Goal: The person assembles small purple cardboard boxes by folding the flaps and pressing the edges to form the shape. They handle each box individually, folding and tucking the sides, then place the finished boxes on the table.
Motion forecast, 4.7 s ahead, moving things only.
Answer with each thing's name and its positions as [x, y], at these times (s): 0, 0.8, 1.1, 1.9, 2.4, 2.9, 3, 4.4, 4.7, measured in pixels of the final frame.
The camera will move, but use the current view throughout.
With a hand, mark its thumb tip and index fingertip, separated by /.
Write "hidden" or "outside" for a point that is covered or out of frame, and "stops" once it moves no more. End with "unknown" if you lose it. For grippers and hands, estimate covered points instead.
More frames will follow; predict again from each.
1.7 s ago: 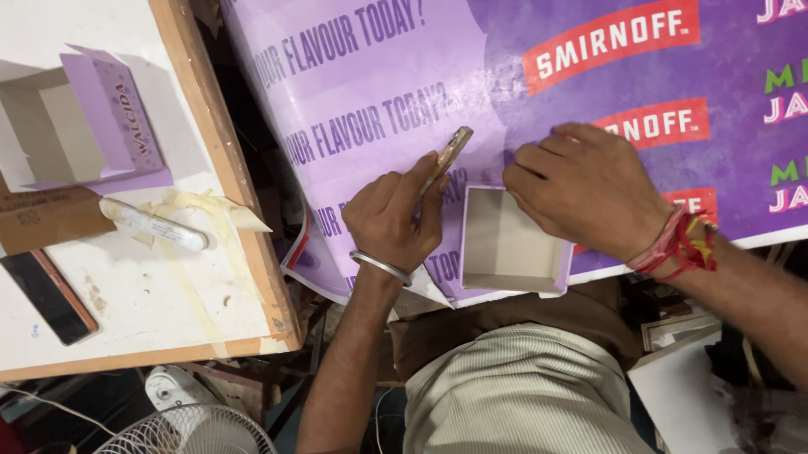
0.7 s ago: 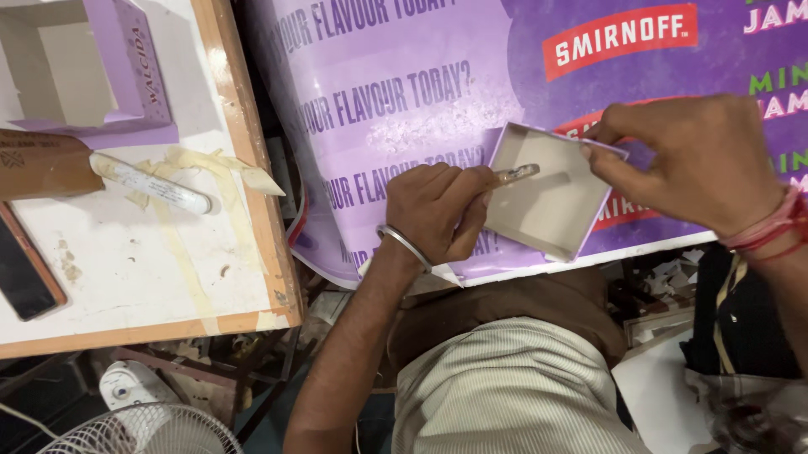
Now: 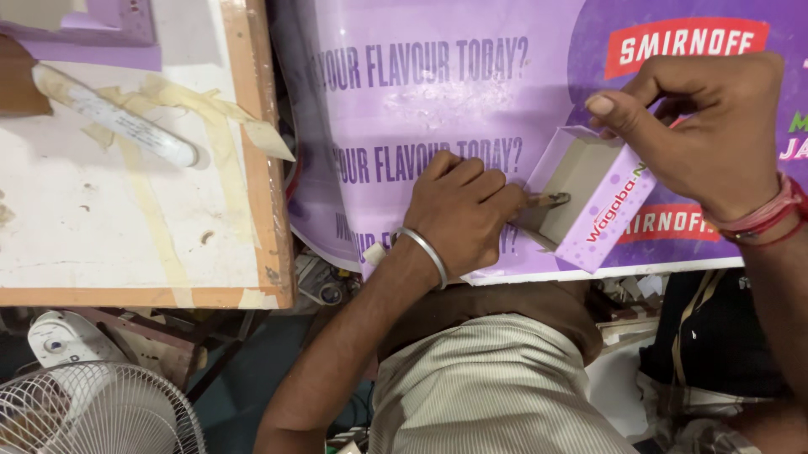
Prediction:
small purple cardboard box: [591, 198] [591, 194] [591, 195] [602, 202] [636, 177] [673, 190] [667, 188] [673, 197] [670, 198]
flat tape-wrapped metal tool: [543, 201] [566, 143] [540, 219] [552, 141] [590, 177] [628, 213] [628, 210] [609, 181] [602, 173]
left hand: [499, 219]/[517, 200] [530, 150]/[546, 144] [499, 218]/[519, 208] [516, 158]/[533, 141] [542, 231]/[571, 219] [583, 243]/[615, 213] [578, 243]/[610, 209] [575, 200]/[616, 177] [554, 165]/[594, 142]
right hand: [597, 101]/[619, 117] [582, 114]/[630, 123] [572, 116]/[623, 123] [549, 257]/[551, 194] [596, 239]/[604, 169] [650, 97]/[629, 108] [642, 99]/[626, 108] [647, 108]/[624, 124] unknown

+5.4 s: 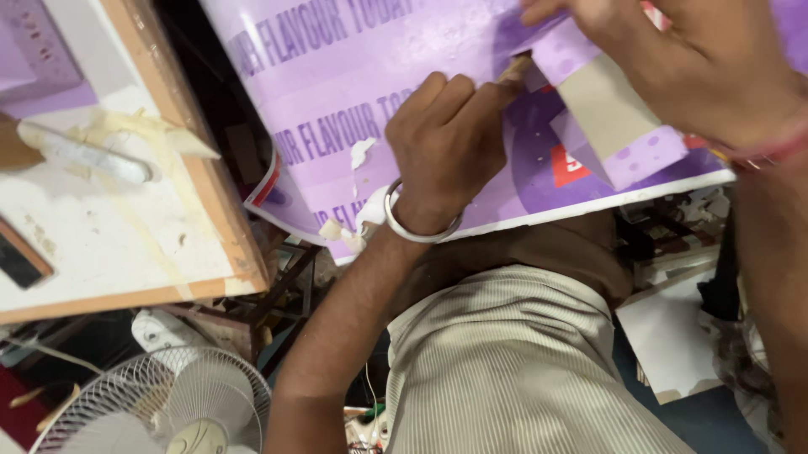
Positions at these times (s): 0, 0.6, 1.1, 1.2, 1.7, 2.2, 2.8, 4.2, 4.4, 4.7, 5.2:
small purple cardboard box: [603, 103] [624, 140] [604, 114] [622, 104] [620, 119] [626, 106] [605, 89] hidden [522, 85] [536, 90] [515, 77]
flat tape-wrapped metal tool: [515, 71] [530, 96] [543, 116] [554, 102] hidden hidden [552, 129] [513, 115] hidden hidden hidden
left hand: [499, 94]/[510, 93] [493, 90]/[504, 83] [529, 128]/[521, 141] [529, 121]/[557, 100] [515, 100]/[529, 81] [500, 83]/[510, 39] [491, 168]/[530, 121] [517, 122]/[523, 93] [532, 143]/[510, 93] [538, 121]/[513, 88] [529, 106]/[496, 92]
right hand: [571, 14]/[544, 14] [519, 73]/[510, 55] [437, 94]/[424, 62] [442, 89]/[436, 57] [478, 74]/[478, 34] [480, 98]/[439, 20] [469, 46]/[490, 51] unknown

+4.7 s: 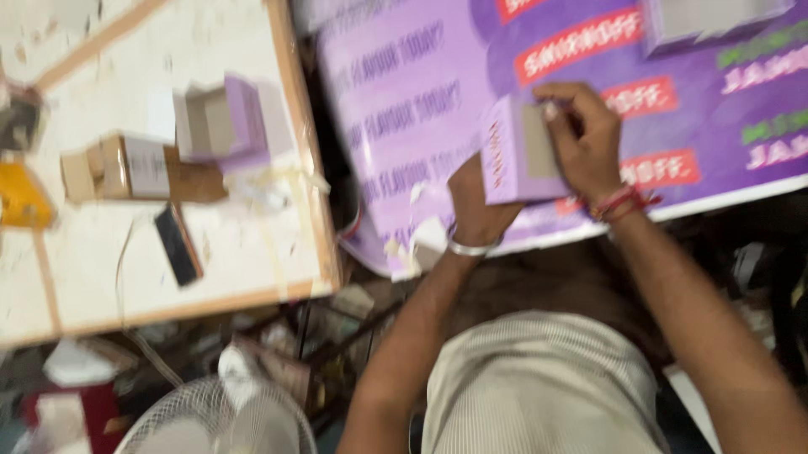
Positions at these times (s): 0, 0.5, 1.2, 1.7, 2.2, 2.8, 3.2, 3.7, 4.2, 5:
small purple cardboard box: [528, 148] [519, 146] [512, 166] [513, 171] [515, 308] hidden hidden hidden hidden hidden
small purple cardboard box: [710, 15] [710, 15] [710, 15] [710, 15] [710, 15] [710, 15] [563, 93] [526, 127] [527, 130] [557, 100]
flat tape-wrapped metal tool: hidden hidden hidden hidden [463, 154] [477, 158] [458, 137] [458, 137] [458, 137] [464, 130]
left hand: [537, 172]/[517, 152] [530, 163]/[507, 156] [524, 177]/[514, 158] [495, 190]/[486, 185] [457, 158]/[450, 155] [470, 164]/[463, 158] [480, 155]/[445, 126] [528, 191]/[526, 176] [526, 187]/[524, 176] [473, 135]/[460, 112]
right hand: [547, 97]/[536, 90] [539, 110]/[539, 85] [550, 121]/[565, 86] [565, 147]/[542, 129] [522, 279]/[506, 266] [638, 77]/[703, 3] [571, 147]/[585, 127] [538, 174]/[554, 162] [553, 183]/[550, 181] [586, 152]/[597, 134]

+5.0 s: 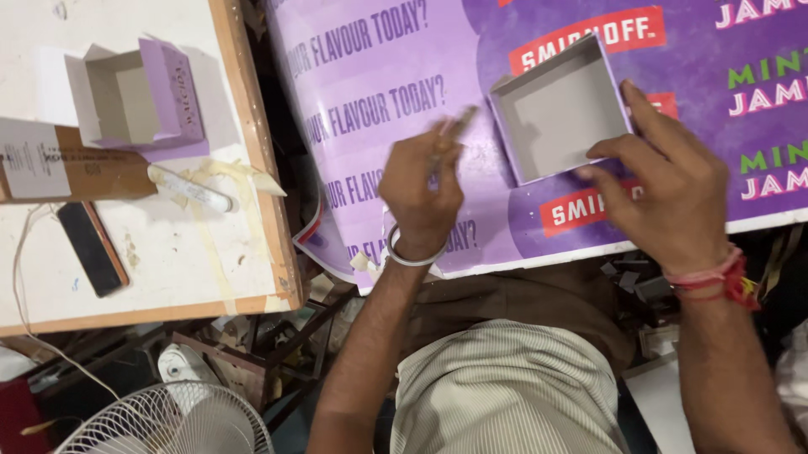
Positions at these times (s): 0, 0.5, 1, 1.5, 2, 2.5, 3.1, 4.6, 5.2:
small purple cardboard box: [561, 110] [510, 108] [528, 83] [524, 116] [521, 105] [531, 99] [537, 93] [530, 118] [566, 110]
flat tape-wrapped metal tool: [452, 136] hidden hidden hidden [548, 154] [547, 152] [546, 149] [548, 149] [494, 120]
left hand: [461, 141]/[450, 115] [493, 173]/[509, 159] [481, 117]/[481, 121] [502, 148]/[505, 133] [524, 183]/[531, 164] [527, 170]/[533, 157] [521, 164]/[533, 153] [521, 172]/[534, 160] [482, 130]/[486, 137]
right hand: [584, 171]/[600, 152] [509, 162]/[508, 73] [488, 102]/[485, 48] [492, 89]/[495, 45] [488, 83]/[490, 34] [493, 77]/[497, 27] [491, 70]/[499, 21] [502, 84]/[500, 34] [565, 166]/[576, 126]

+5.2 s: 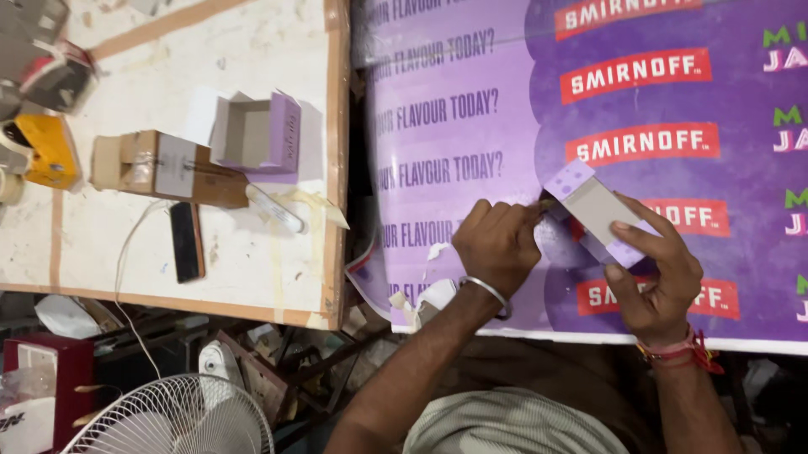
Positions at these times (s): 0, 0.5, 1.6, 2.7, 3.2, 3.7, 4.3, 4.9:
small purple cardboard box: [598, 214] [600, 216] [619, 213] [613, 209] [637, 221] [644, 244] [640, 253] [639, 250]
flat tape-wrapped metal tool: [543, 206] [578, 238] hidden [589, 261] [579, 225] [580, 214] hidden hidden
left hand: [531, 212]/[534, 219] [564, 245]/[579, 241] [595, 278]/[592, 270] [592, 265]/[587, 263] [582, 239]/[577, 235] [575, 236]/[578, 231] [565, 249]/[571, 246] [579, 267]/[582, 260]
right hand: [605, 259]/[620, 225] [606, 259]/[625, 226] [627, 254]/[646, 234] [610, 248]/[640, 228] [633, 262]/[656, 250] [655, 280]/[665, 258] [640, 292]/[651, 259] [642, 288]/[653, 252]

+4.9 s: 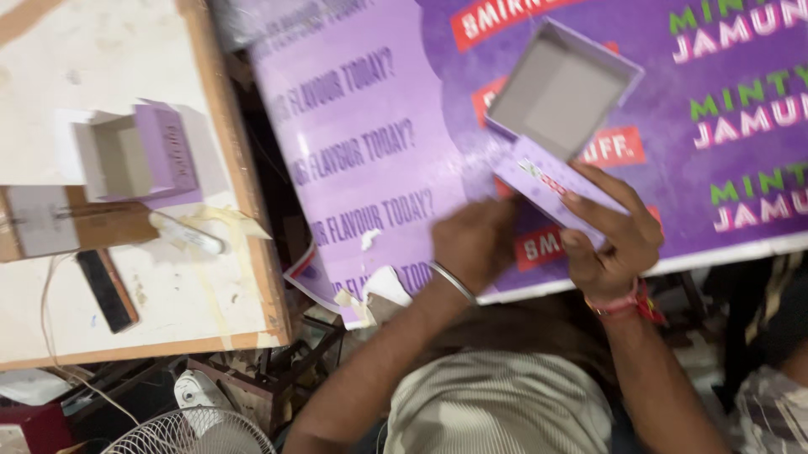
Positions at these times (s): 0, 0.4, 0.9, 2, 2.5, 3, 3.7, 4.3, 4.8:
small purple cardboard box: [558, 193] [557, 179] [563, 177] [516, 291] hidden hidden hidden hidden hidden
small purple cardboard box: [564, 88] [564, 88] [564, 88] [564, 88] [552, 85] [504, 173] [513, 191] [533, 204] [517, 201]
flat tape-wrapped metal tool: hidden hidden [496, 168] [377, 174] [386, 173] [403, 164] stops
left hand: [512, 216]/[513, 209] [511, 192]/[516, 184] [499, 192]/[508, 169] [390, 184]/[374, 168] [400, 183]/[386, 168] [450, 208]/[427, 162] [455, 224]/[453, 181] [458, 230]/[476, 194] [443, 209]/[452, 174]
right hand: [566, 233]/[572, 191] [571, 219]/[582, 179] [571, 218]/[585, 179] [506, 254]/[487, 233] [511, 119]/[561, 34] [535, 204]/[538, 185] [528, 217]/[535, 206] [577, 243]/[556, 239] [547, 246]/[538, 232]

